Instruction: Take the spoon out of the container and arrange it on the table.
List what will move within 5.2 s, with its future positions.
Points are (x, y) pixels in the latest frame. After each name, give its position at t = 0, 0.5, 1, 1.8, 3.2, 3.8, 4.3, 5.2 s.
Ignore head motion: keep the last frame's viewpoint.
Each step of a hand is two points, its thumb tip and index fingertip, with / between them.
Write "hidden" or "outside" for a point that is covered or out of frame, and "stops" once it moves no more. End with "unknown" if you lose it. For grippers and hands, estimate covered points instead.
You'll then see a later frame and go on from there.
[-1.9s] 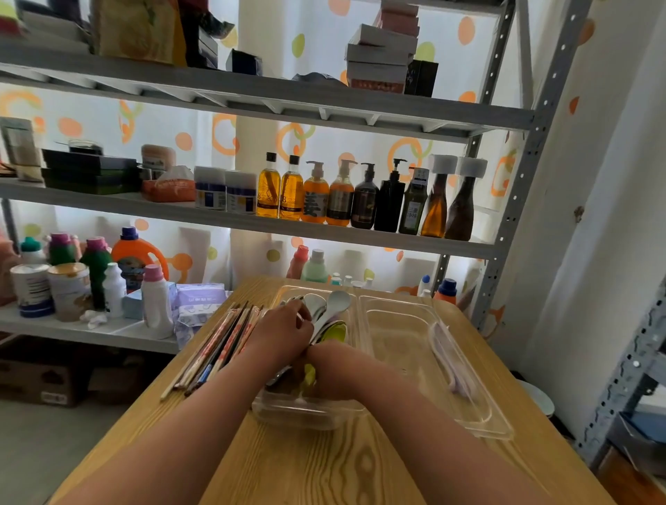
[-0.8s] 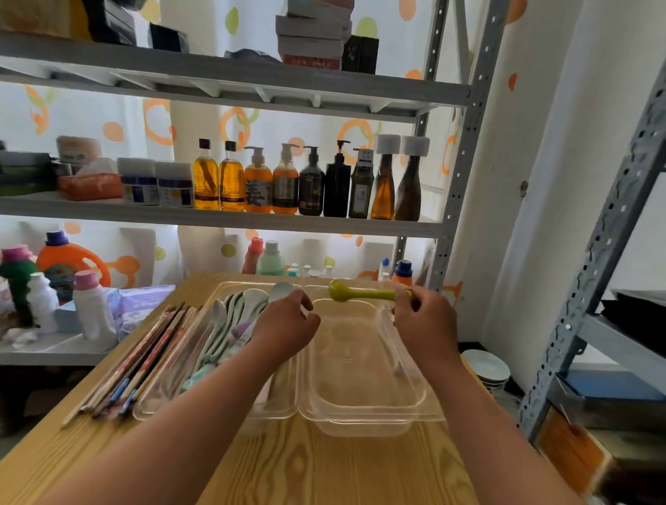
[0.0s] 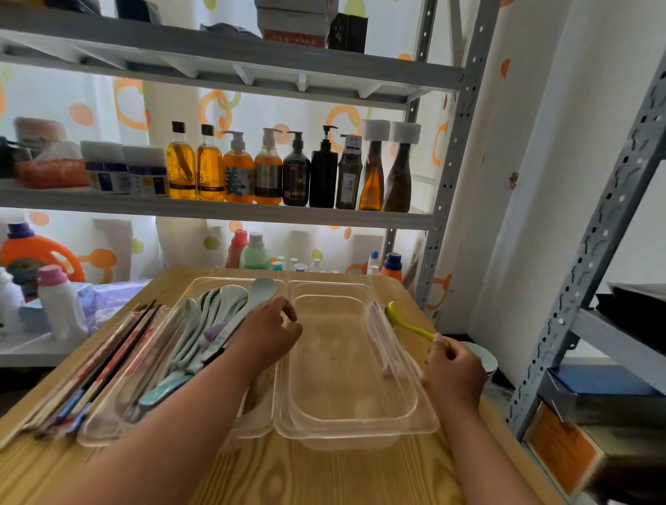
lime green plastic spoon: (413, 328) (403, 342) (395, 339) (394, 333) stops
white plastic spoon: hidden hidden hidden hidden (234, 367) (223, 373) (317, 316) (413, 326)
left hand: (301, 320)/(296, 314) (300, 319)/(295, 315) (300, 319)/(296, 315) (301, 318)/(295, 315) (241, 381)/(231, 363) (248, 357)/(236, 336) (288, 362)/(298, 341) (278, 307)/(270, 306)
right hand: (441, 335)/(429, 342) (431, 354)/(424, 348) (409, 356)/(406, 352) (412, 348)/(410, 340) (270, 342)/(267, 335) (269, 343)/(264, 341) (308, 316)/(308, 318) (417, 329)/(415, 329)

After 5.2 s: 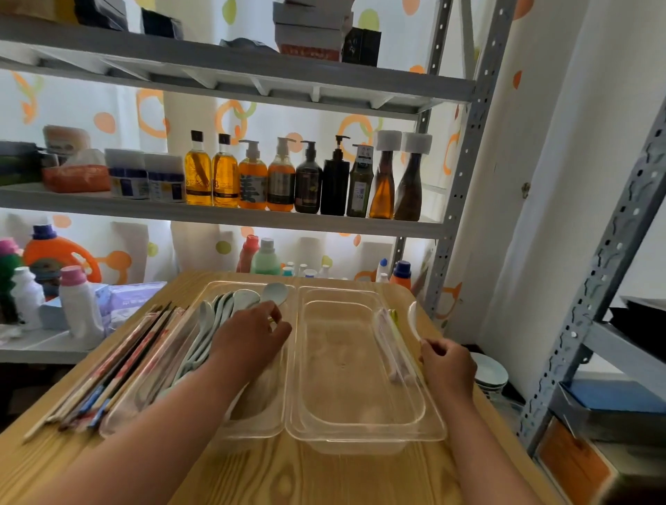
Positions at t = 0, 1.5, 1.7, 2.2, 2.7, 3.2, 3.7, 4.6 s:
white plastic spoon: (421, 334) (409, 344) stops
white plastic spoon: hidden (271, 342) (271, 343) (270, 335) (326, 307) (381, 320) (436, 325) (413, 343)
left hand: (290, 312)/(282, 311) (264, 352)/(253, 340) (270, 352)/(254, 343) (280, 338)/(257, 341) (320, 316)/(309, 317) (383, 334)/(378, 327) (290, 303)/(289, 304) (275, 317)/(267, 328)
right hand: (425, 338)/(424, 338) (409, 353)/(404, 335) (413, 351)/(407, 333) (434, 338)/(418, 326) (352, 320)/(341, 321) (374, 327)/(368, 327) (437, 332)/(429, 334) (416, 343)/(416, 341)

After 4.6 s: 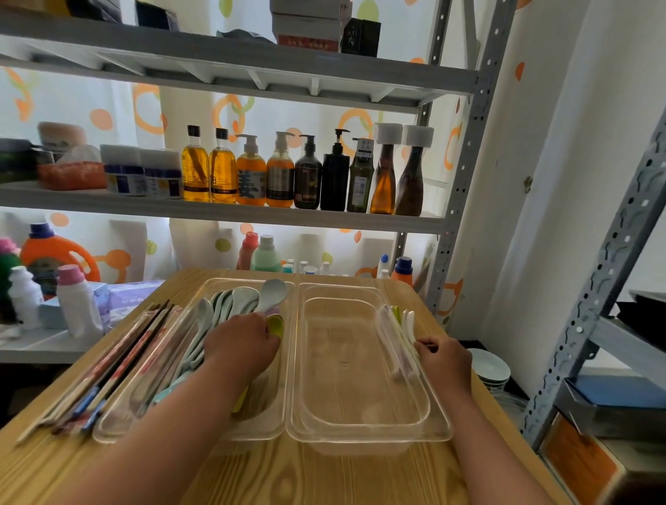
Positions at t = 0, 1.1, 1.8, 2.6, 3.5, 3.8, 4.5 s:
lime green plastic spoon: (260, 359) (270, 338) (273, 332) (396, 322) (420, 346) (418, 344) (421, 350)
left hand: (275, 314)/(267, 326) (270, 327)/(260, 330) (263, 340)/(254, 333) (387, 315)/(372, 312) (291, 324)/(285, 321) (285, 322)/(282, 320) (245, 302)/(239, 308)
right hand: (419, 339)/(420, 337) (396, 352)/(393, 333) (415, 345)/(413, 333) (386, 301)/(378, 304) (420, 341)/(419, 336) (424, 344)/(417, 335) (426, 343)/(420, 337)

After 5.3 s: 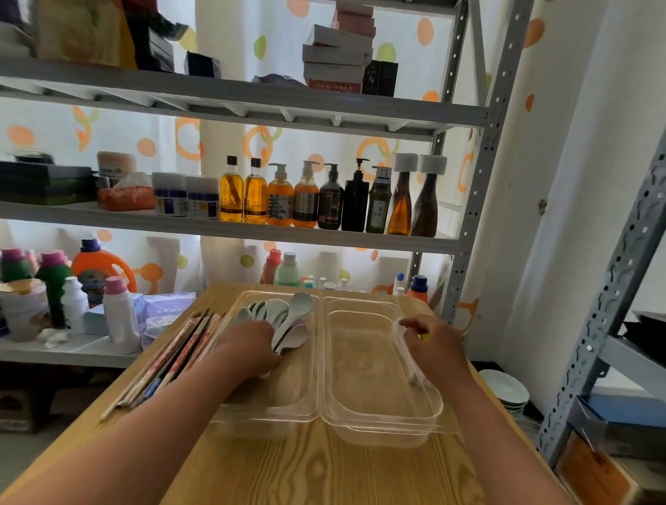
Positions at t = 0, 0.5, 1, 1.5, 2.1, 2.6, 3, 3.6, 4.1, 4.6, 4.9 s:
pinkish white spoon with black handle: (281, 346) (307, 311) (373, 317) (450, 325) (440, 356) stops
left hand: (280, 352)/(269, 343) (313, 312)/(301, 323) (381, 327)/(370, 321) (327, 315)/(320, 318) (330, 337)/(319, 327) (330, 338)/(320, 328) (330, 337)/(320, 327) (326, 333)/(320, 331) (267, 333)/(264, 329) (249, 348)/(242, 349) (252, 346)/(245, 347)
right hand: (406, 324)/(399, 316) (358, 321)/(350, 316) (368, 322)/(370, 312) (451, 332)/(449, 324) (447, 359)/(445, 355) (442, 359)/(439, 357) (447, 355)/(444, 355) (431, 330)/(426, 340) (312, 338)/(307, 332) (273, 386)/(289, 368) (272, 379)/(285, 357)

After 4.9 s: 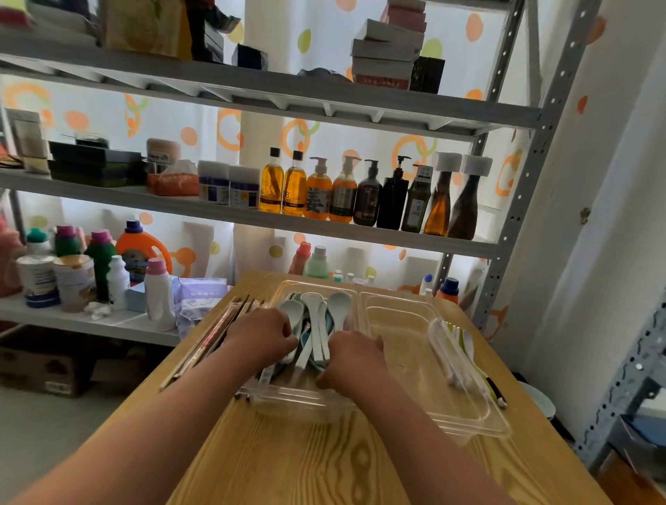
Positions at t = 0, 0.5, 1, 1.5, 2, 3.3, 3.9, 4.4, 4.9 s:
blue plastic spoon: (315, 359) (359, 320) (496, 306) (512, 362) (490, 365) (496, 370) stops
left hand: (298, 333)/(290, 334) (310, 313)/(306, 321) (371, 311)/(364, 317) (378, 328)/(368, 319) (377, 329)/(369, 318) (311, 321)/(296, 323) (286, 347)/(277, 333) (299, 358)/(294, 339) (306, 337)/(291, 338)
right hand: (318, 367)/(329, 347) (369, 289)/(371, 295) (497, 300)/(495, 307) (522, 364)/(515, 367) (495, 369)/(494, 371) (417, 322)/(409, 316) (378, 330)/(368, 326) (373, 336)/(363, 330) (372, 342)/(362, 338)

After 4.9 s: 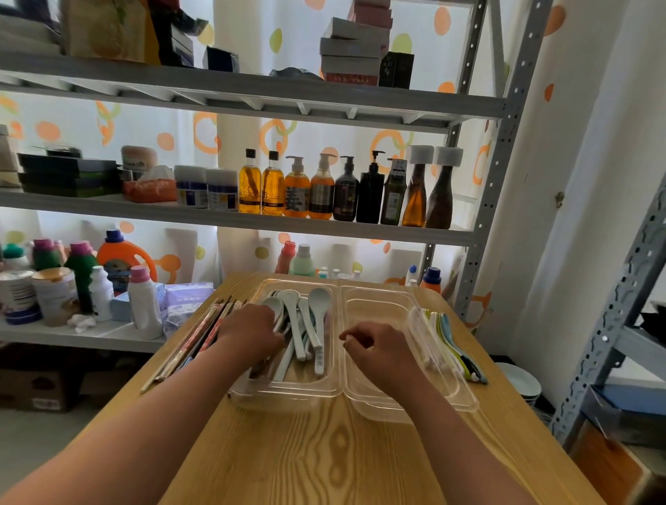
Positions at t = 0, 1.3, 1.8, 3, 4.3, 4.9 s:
pale gray-green plastic spoon: (285, 358) (301, 355) (301, 349) (306, 288) (489, 340) (472, 351)
left hand: (284, 332)/(269, 334) (314, 340)/(303, 336) (317, 338)/(306, 331) (310, 256)/(305, 250) (297, 287)/(292, 296) (303, 301)/(300, 305)
right hand: (346, 331)/(337, 328) (351, 332)/(342, 330) (355, 333)/(346, 329) (353, 318)/(340, 316) (492, 342)/(489, 340) (474, 349)/(471, 347)

